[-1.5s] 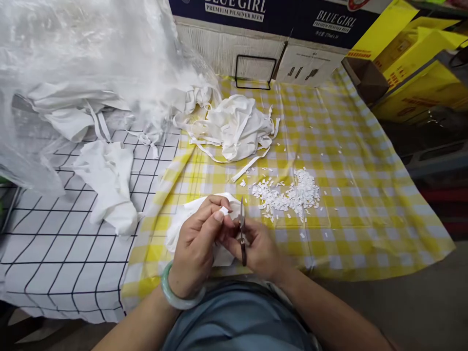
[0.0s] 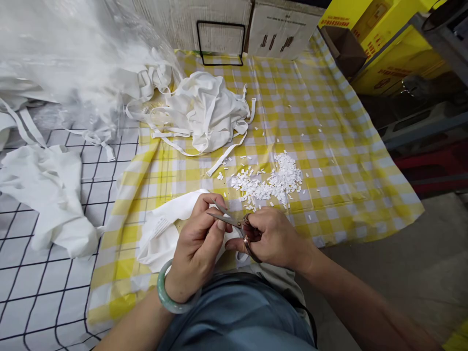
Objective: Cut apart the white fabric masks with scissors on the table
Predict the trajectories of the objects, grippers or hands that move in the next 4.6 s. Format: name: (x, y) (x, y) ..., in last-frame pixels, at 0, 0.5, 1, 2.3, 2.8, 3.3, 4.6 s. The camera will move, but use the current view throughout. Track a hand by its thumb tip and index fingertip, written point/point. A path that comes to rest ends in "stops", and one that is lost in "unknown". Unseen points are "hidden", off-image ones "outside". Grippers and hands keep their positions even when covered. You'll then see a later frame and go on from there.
metal scissors: (242, 227) (271, 214) (175, 115) (49, 222) (215, 232) (152, 232) (231, 225)
white fabric mask: (170, 224) (171, 227) (98, 144) hidden hidden hidden hidden
white fabric mask: (50, 193) (50, 193) (50, 193) (4, 157) (124, 194) (116, 213) (140, 237)
left hand: (223, 218)/(233, 235) (215, 212)/(220, 231) (88, 155)/(111, 134) unknown
right hand: (225, 247)/(254, 242) (246, 237)/(260, 223) (154, 134)/(161, 130) outside/(40, 216) (172, 250)/(190, 244) (134, 251)/(155, 227) (221, 249)/(246, 239)

